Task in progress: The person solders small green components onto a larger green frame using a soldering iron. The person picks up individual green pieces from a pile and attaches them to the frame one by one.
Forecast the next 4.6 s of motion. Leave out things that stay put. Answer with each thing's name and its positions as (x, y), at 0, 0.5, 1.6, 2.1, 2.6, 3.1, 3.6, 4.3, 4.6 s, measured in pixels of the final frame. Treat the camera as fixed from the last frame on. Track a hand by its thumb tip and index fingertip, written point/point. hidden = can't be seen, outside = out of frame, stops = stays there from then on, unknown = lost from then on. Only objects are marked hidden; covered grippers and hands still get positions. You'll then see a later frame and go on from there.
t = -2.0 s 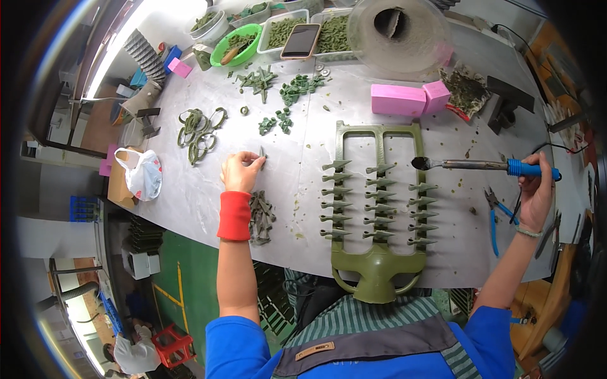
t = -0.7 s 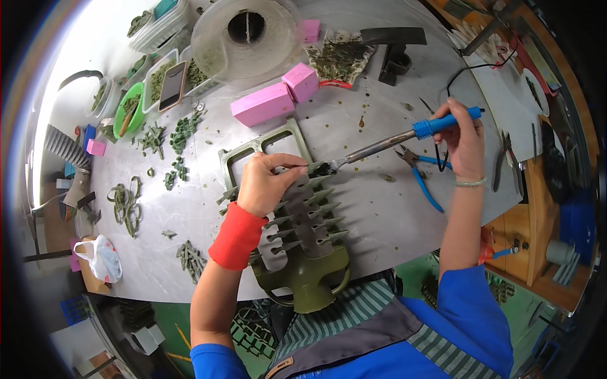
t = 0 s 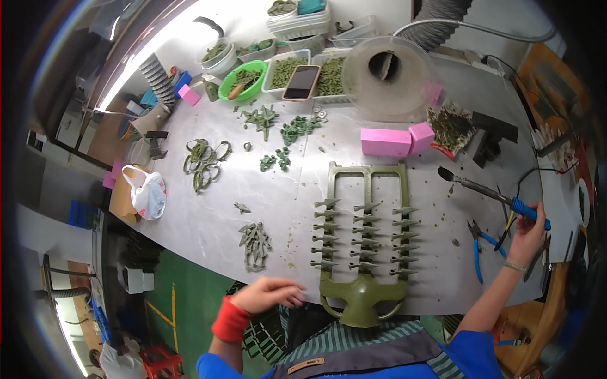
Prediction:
green cross-shaped piece: hidden hidden hidden hidden (260, 122) (251, 139) (262, 147) (308, 173) (324, 187)
left hand: (294, 289)/(302, 288) (330, 296)/(337, 289) (328, 294)/(336, 290) (256, 143)/(266, 130) (265, 137)/(266, 131) (244, 137)/(245, 137) (252, 148)/(252, 141) (295, 169)/(298, 162) (312, 181)/(314, 176)

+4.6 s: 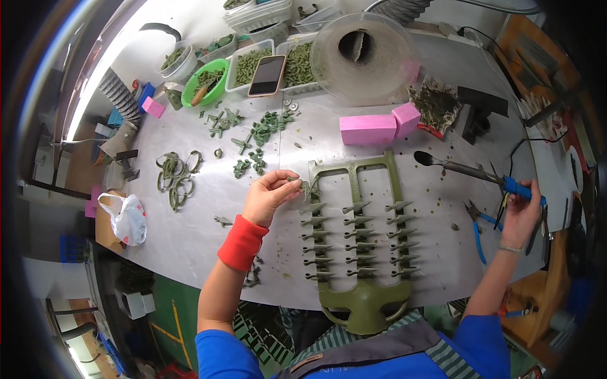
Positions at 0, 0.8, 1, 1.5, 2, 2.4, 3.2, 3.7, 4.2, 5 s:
blue-handled soldering iron: (482, 175) (394, 166) (394, 165) (382, 165) (415, 168) (420, 166) (439, 168) (445, 171) (445, 170) (429, 172)
green cross-shaped piece: (243, 144) (243, 144) (243, 144) (243, 144) (243, 144) (245, 140) (329, 169) (299, 150) (291, 147) (352, 181)
left hand: (294, 182)/(295, 177) (296, 182)/(299, 173) (294, 183)/(298, 174) (295, 183)/(298, 176) (260, 155)/(258, 150) (250, 141)/(240, 141) (329, 176)/(328, 164) (289, 150)/(291, 145) (281, 152)/(286, 142) (331, 185)/(343, 174)
right hand: (535, 183)/(526, 183) (444, 136)/(431, 148) (444, 135)/(431, 147) (424, 135)/(414, 146) (469, 135)/(460, 147) (476, 135)/(466, 147) (493, 146)/(482, 154) (499, 151)/(487, 158) (499, 151)/(488, 159) (476, 151)/(463, 160)

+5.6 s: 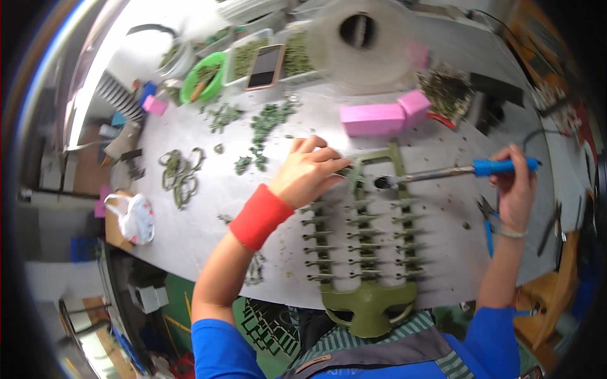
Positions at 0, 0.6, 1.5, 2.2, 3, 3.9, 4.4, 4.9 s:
blue-handled soldering iron: (457, 171) (469, 172) (483, 174) (474, 173) (506, 170) (543, 191) (543, 194) (530, 170)
large green three-bar frame: (364, 242) (364, 242) (364, 242) (364, 242) (364, 242) (370, 246) (396, 204) (406, 209)
green cross-shaped piece: hidden (213, 124) (380, 148) (450, 173) (445, 207) (445, 207) hidden hidden
left hand: (335, 178)/(346, 161) (215, 131)/(216, 123) (342, 155)/(348, 143) (382, 171)/(393, 163) (287, 306)/(292, 288) (416, 340)/(400, 311) (448, 275)/(434, 255) (428, 261)/(420, 239)
right hand: (515, 147)/(503, 158) (533, 152)/(520, 164) (542, 163)/(529, 168) (519, 158)/(505, 167) (556, 174)/(546, 175) (581, 217)/(571, 215) (579, 221)/(569, 218) (573, 207)/(567, 200)

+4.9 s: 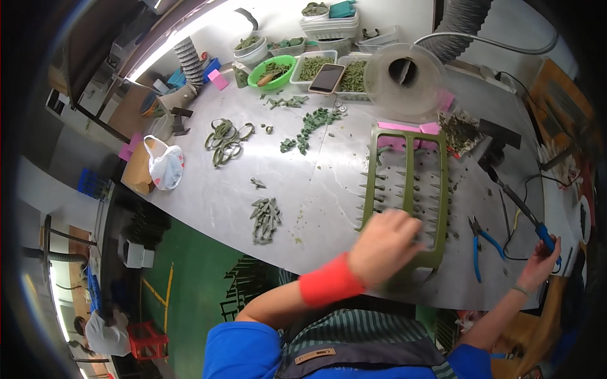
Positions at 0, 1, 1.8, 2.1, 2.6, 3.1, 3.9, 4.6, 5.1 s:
blue-handled soldering iron: (522, 207) (528, 205) (517, 199) (508, 192) (493, 185) (460, 173) (439, 165) (443, 194) (443, 194)
green cross-shaped piece: hidden (288, 102) (316, 174) (314, 178) (308, 174) (369, 147) (373, 150) (369, 147) (369, 147)
green cross-shaped piece: hidden hidden (272, 102) (272, 102) (272, 102) (272, 102) (272, 102) (272, 102) (278, 117)
left hand: (419, 248)/(416, 225) (296, 103)/(287, 102) (317, 179)/(320, 173) (315, 181)/(319, 169) (306, 183)/(302, 172) (355, 144)/(358, 136) (361, 144)/(366, 138) (257, 106)/(259, 101) (270, 121)/(271, 120)
right hand: (559, 241)/(554, 236) (562, 236)/(558, 230) (557, 226)/(553, 221) (553, 215)/(548, 212) (546, 201)/(539, 200) (517, 179)/(503, 181) (487, 165)/(473, 168) (507, 183)/(494, 191) (510, 181)/(496, 190)

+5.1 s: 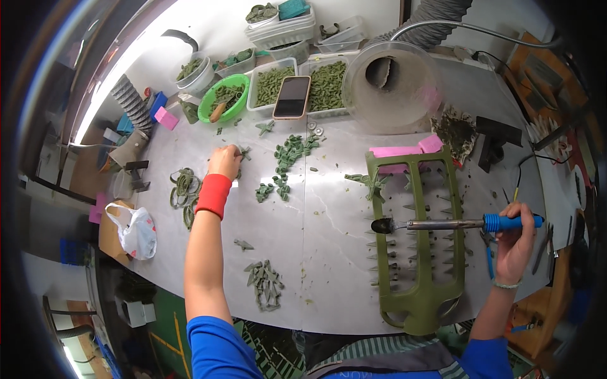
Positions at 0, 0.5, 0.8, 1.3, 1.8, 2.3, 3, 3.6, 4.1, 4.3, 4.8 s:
blue-handled soldering iron: (460, 225) (463, 227) (476, 222) (483, 223) (492, 207) (487, 198) (485, 228) (499, 228) (513, 212) (510, 203) (515, 211)
green cross-shaped piece: (244, 154) (257, 165) (275, 156) (315, 196) (424, 184) (424, 179) (416, 178) stops
green cross-shaped piece: (266, 128) (266, 128) (266, 128) (266, 128) (266, 128) (266, 128) (266, 128) (279, 129) (455, 177) stops
left hand: (235, 159)/(236, 157) (250, 169)/(250, 164) (274, 160)/(268, 155) (306, 204)/(304, 193) (400, 185)/(409, 172) (402, 182)/(411, 171) (242, 129)/(247, 121) (276, 138)/(276, 122) (444, 179)/(456, 168) (438, 174)/(450, 167) (435, 173)/(448, 164)
right hand: (529, 204)/(514, 214) (531, 208)/(516, 218) (539, 211)/(524, 219) (545, 215)/(531, 222) (541, 208)/(528, 211) (528, 197)/(516, 198) (545, 218)/(534, 226) (555, 224)/(542, 231) (553, 219)/(543, 219) (548, 209)/(538, 211) (553, 215)/(543, 217)

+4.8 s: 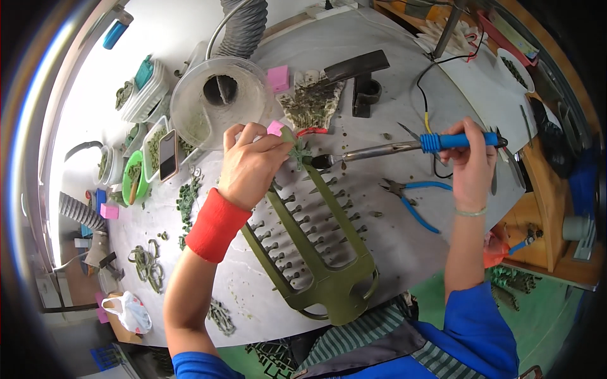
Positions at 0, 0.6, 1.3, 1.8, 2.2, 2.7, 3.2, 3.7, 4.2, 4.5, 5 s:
blue-handled soldering iron: (408, 146) (415, 157) (411, 156) (414, 156) (415, 155) (415, 158) (399, 146) (393, 144) (425, 155) (412, 164) (418, 176)
left hand: (281, 160)/(290, 144) (228, 187)/(231, 176) (286, 159)/(287, 146) (288, 160)/(286, 149) (289, 161)/(287, 152) (287, 153)/(294, 144) (282, 158)/(285, 147) (286, 156)/(292, 147) (206, 176)/(205, 156) (192, 317)/(190, 312) (194, 282)/(187, 279)
right hand: (470, 123)/(455, 132) (485, 132)/(470, 143) (475, 132)/(460, 143) unknown

